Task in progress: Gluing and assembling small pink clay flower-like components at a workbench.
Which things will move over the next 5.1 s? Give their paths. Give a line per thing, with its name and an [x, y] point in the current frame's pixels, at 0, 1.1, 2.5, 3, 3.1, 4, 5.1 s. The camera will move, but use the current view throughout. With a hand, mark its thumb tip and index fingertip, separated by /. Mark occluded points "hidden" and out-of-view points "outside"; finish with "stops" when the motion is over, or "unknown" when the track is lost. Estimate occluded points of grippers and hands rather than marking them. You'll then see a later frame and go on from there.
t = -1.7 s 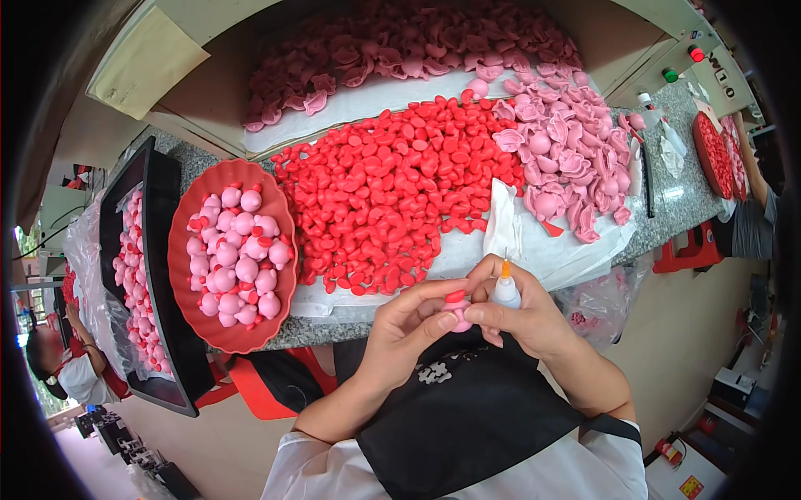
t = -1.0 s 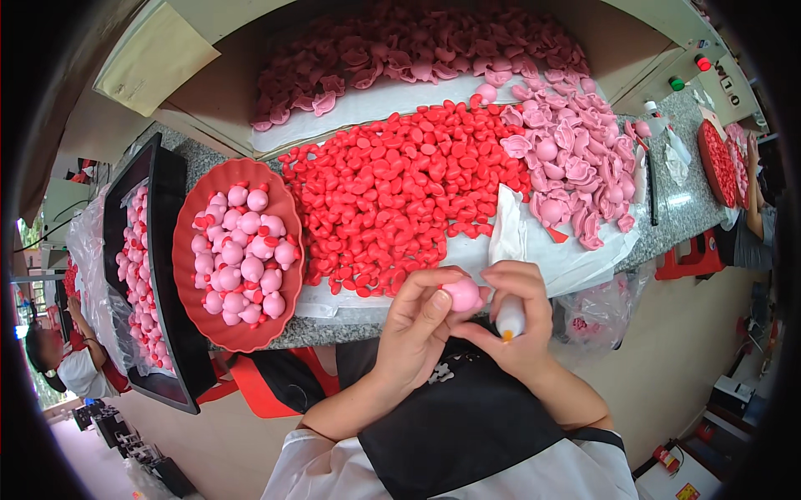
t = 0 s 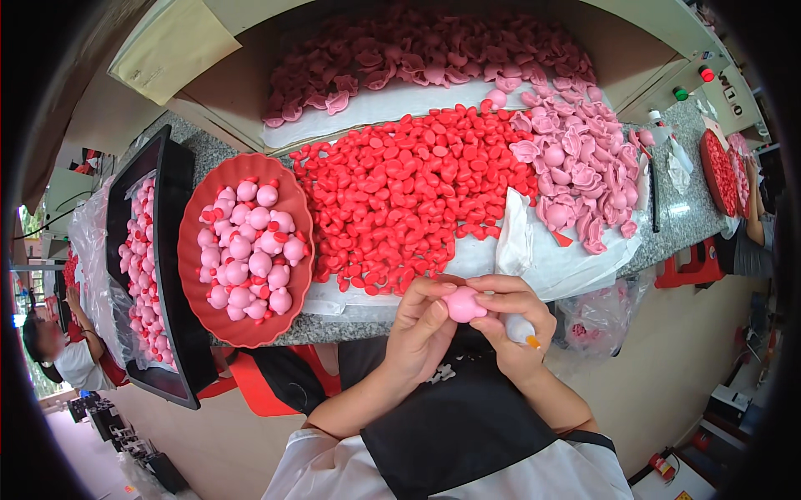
white glue bottle with orange nozzle: [519, 329] [502, 320] [556, 255] [595, 233] [609, 235] [533, 303] [496, 306]
pink half-shell piece: hidden hidden hidden hidden hidden [480, 289] [454, 299]
small red base piece: hidden hidden [540, 218] [576, 207] [587, 208] [498, 288] [469, 298]
left hand: [435, 309]/[444, 293] [446, 306]/[456, 279] [434, 34]/[432, 22] [464, 41]/[457, 28] [450, 42]/[449, 38] [474, 298]/[475, 277] [450, 301]/[454, 291]
right hand: [468, 323]/[480, 300] [451, 324]/[469, 289] [550, 240]/[555, 231] [584, 225]/[581, 196] [588, 220]/[592, 194] [493, 302]/[499, 277] [457, 308]/[464, 291]

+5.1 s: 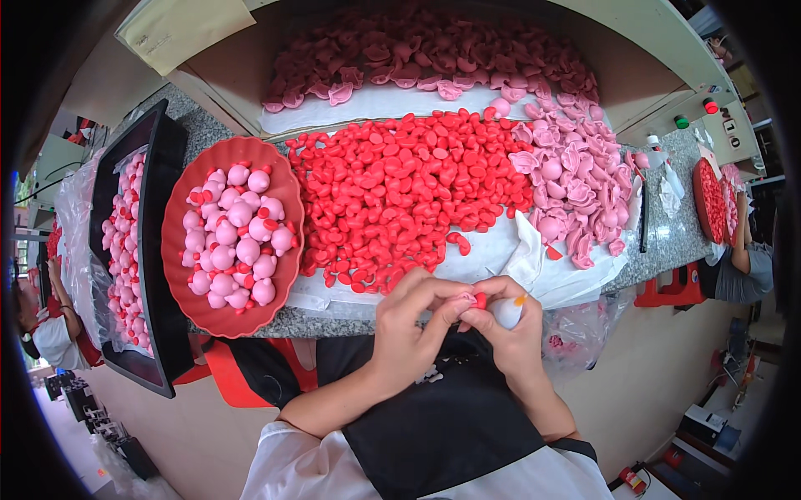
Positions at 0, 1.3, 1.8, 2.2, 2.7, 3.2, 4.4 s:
white glue bottle with orange nozzle: [506, 311] [505, 308] [523, 291] [500, 292] [565, 327] [504, 379] [488, 386]
pink half-shell piece: [463, 301] [466, 289] [478, 300] [436, 285] [433, 311] [445, 312] [440, 316]
small red base piece: [479, 301] [481, 294] [487, 309] [442, 304] [426, 332] [436, 329] [430, 334]
left hand: [460, 304]/[464, 294] [465, 291]/[472, 277] [469, 325]/[480, 285] [414, 301]/[434, 260] [398, 313]/[445, 292] [416, 312]/[455, 295] [412, 317]/[450, 299]
right hand: [465, 311]/[473, 294] [467, 299]/[476, 283] [491, 304]/[486, 290] [479, 306]/[495, 264] [551, 350]/[570, 307] [462, 406]/[523, 371] [448, 410]/[500, 381]

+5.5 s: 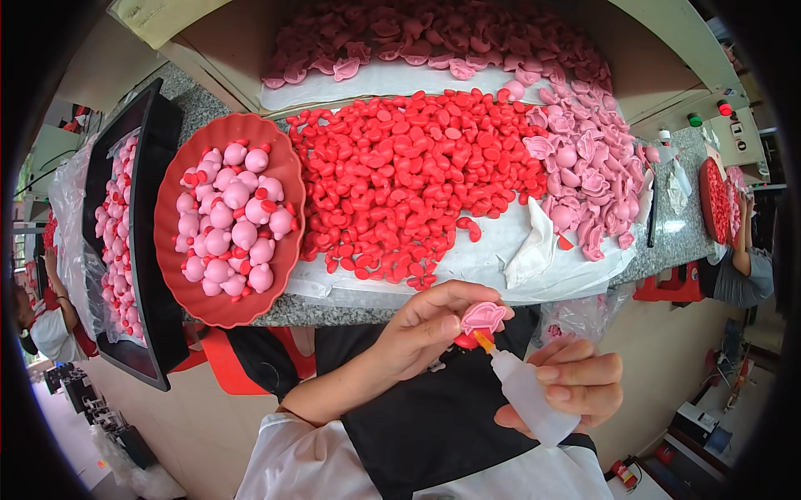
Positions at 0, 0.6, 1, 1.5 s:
right hand: [482, 417]/[550, 396] [487, 411]/[556, 397] [487, 405]/[550, 396] [494, 400]/[558, 387]

